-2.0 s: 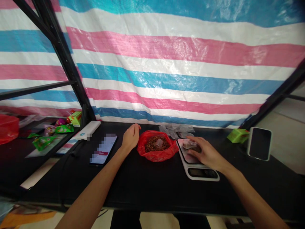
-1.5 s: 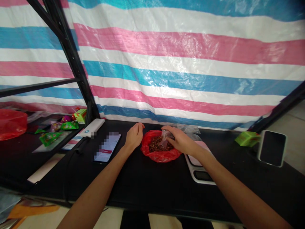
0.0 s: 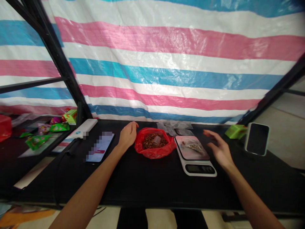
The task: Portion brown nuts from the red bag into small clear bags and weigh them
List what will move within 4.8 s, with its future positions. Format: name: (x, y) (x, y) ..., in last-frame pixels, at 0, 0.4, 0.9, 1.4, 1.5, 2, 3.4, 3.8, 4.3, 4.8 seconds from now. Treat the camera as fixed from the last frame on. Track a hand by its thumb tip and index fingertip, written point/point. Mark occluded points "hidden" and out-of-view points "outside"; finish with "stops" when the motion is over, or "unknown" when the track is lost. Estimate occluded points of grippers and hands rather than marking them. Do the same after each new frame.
small clear bag of nuts: (193, 146) (193, 146) (193, 146) (190, 141) (189, 138) (165, 134) (187, 140) (190, 145) stops
right hand: (208, 143)/(204, 131) (214, 145)/(210, 136) (210, 145)/(206, 137) (186, 143)/(181, 135) (183, 139)/(178, 132) (166, 137)/(158, 127) (183, 145)/(179, 131) (210, 133)/(206, 132) (210, 136)/(204, 137) (209, 137)/(203, 138)

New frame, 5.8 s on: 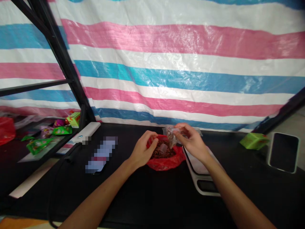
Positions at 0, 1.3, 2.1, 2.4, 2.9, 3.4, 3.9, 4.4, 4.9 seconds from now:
small clear bag of nuts: (175, 134) (162, 147) (161, 147) (163, 146) (165, 148) (143, 135) (146, 133) stops
left hand: (157, 140)/(159, 138) (157, 140)/(162, 139) (157, 141)/(157, 143) (157, 142)/(158, 143) (158, 142)/(158, 145) (138, 129)/(137, 130) (150, 143)/(154, 145) (146, 138)/(150, 142) (146, 137)/(150, 141)
right hand: (175, 133)/(175, 130) (167, 138)/(163, 133) (163, 142)/(162, 136) (163, 142)/(163, 140) (161, 147)/(160, 143) (177, 137)/(178, 142) (177, 136)/(178, 144) (190, 126)/(182, 136) (186, 130)/(183, 138)

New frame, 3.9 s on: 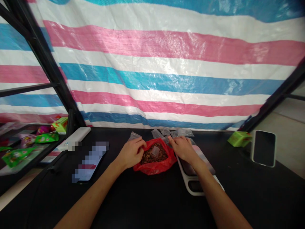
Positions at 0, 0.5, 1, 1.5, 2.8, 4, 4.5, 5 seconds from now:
small clear bag: hidden (171, 135) (172, 138) (165, 130) (140, 146) (134, 137) (140, 140) (145, 149)
small clear scoop cup: (155, 151) (155, 151) (155, 151) (155, 151) (153, 151) (153, 151) (155, 142) (150, 148)
red plastic bag of brown nuts: (154, 157) (154, 157) (154, 157) (154, 157) (154, 157) (150, 152) (154, 154) (154, 154)
left hand: (142, 146)/(146, 148) (138, 141)/(142, 145) (137, 140)/(141, 144) (143, 143)/(144, 136) (144, 156)/(142, 145) (143, 147)/(142, 143) (137, 145)/(142, 139) (150, 151)/(149, 143)
right hand: (169, 137)/(170, 145) (181, 127)/(175, 137) (178, 130)/(175, 139) (176, 130)/(173, 127) (155, 153)/(147, 148) (157, 155)/(148, 147) (157, 147)/(153, 139) (154, 150)/(147, 144)

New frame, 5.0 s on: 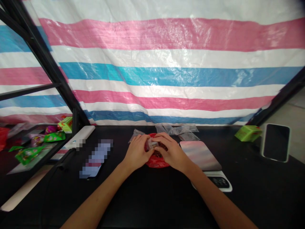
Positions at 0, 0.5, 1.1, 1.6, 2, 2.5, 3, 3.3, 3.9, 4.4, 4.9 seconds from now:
small clear bag: (148, 145) (148, 145) (148, 150) (150, 150) (149, 150) (150, 152) (150, 145) (151, 147) (149, 146) (142, 141) (142, 139)
small clear scoop cup: (153, 144) (153, 142) (160, 147) (159, 150) (158, 148) (158, 148) (157, 142) (156, 144) (157, 139) (166, 139) (165, 136)
left hand: (154, 147)/(152, 139) (157, 145)/(154, 139) (154, 170)/(151, 150) (156, 158)/(151, 150) (156, 155)/(149, 147) (154, 155)/(153, 148) (154, 147)/(152, 141) (156, 149)/(154, 143) (158, 146)/(153, 146) (147, 141)/(142, 139) (146, 144)/(145, 143)
right hand: (158, 146)/(150, 140) (160, 142)/(153, 138) (168, 148)/(157, 146) (165, 151)/(155, 149) (161, 153)/(154, 149) (163, 150)/(155, 146) (160, 146)/(155, 140) (158, 149)/(150, 143) (161, 140)/(158, 136) (166, 143)/(166, 140) (171, 139)/(164, 136)

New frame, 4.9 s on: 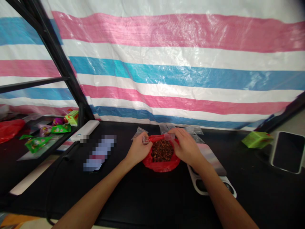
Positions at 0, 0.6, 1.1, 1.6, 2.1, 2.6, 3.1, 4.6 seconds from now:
small clear bag: (145, 139) (146, 143) (144, 152) (145, 154) (145, 140) (153, 148) (151, 148) (145, 140)
small clear scoop cup: (169, 137) (167, 144) (164, 148) (162, 148) (162, 144) (157, 147) (156, 147) (162, 151)
left hand: (149, 143)/(148, 143) (150, 142)/(154, 142) (149, 142)/(153, 140) (150, 140)/(153, 142) (152, 138)/(150, 135) (155, 149)/(157, 144) (156, 149)/(156, 146) (150, 139)/(149, 139)
right hand: (175, 141)/(167, 137) (174, 149)/(165, 143) (173, 151)/(161, 145) (166, 151)/(158, 146) (165, 147)/(160, 142) (161, 150)/(153, 144) (159, 149)/(152, 145) (163, 154)/(158, 149)

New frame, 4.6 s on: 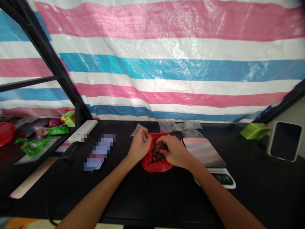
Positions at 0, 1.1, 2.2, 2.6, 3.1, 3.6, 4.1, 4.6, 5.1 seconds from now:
small clear bag: (145, 136) (150, 142) (151, 141) (171, 135) (168, 139) (167, 138) (173, 134) (201, 144) (205, 149)
small clear scoop cup: (162, 146) (156, 141) (162, 146) (159, 147) stops
left hand: (150, 135)/(149, 135) (155, 144)/(154, 135) (158, 148)/(153, 133) (149, 131)/(149, 127) (154, 135)/(154, 140) (152, 133)/(152, 139) (149, 132)/(151, 133) (147, 131)/(150, 134) (143, 130)/(147, 132)
right hand: (163, 150)/(158, 145) (158, 145)/(150, 136) (152, 152)/(151, 133) (167, 137)/(162, 132) (171, 141)/(165, 138) (167, 141)/(162, 134) (170, 138)/(166, 129) (199, 146)/(196, 134) (219, 139)/(209, 135)

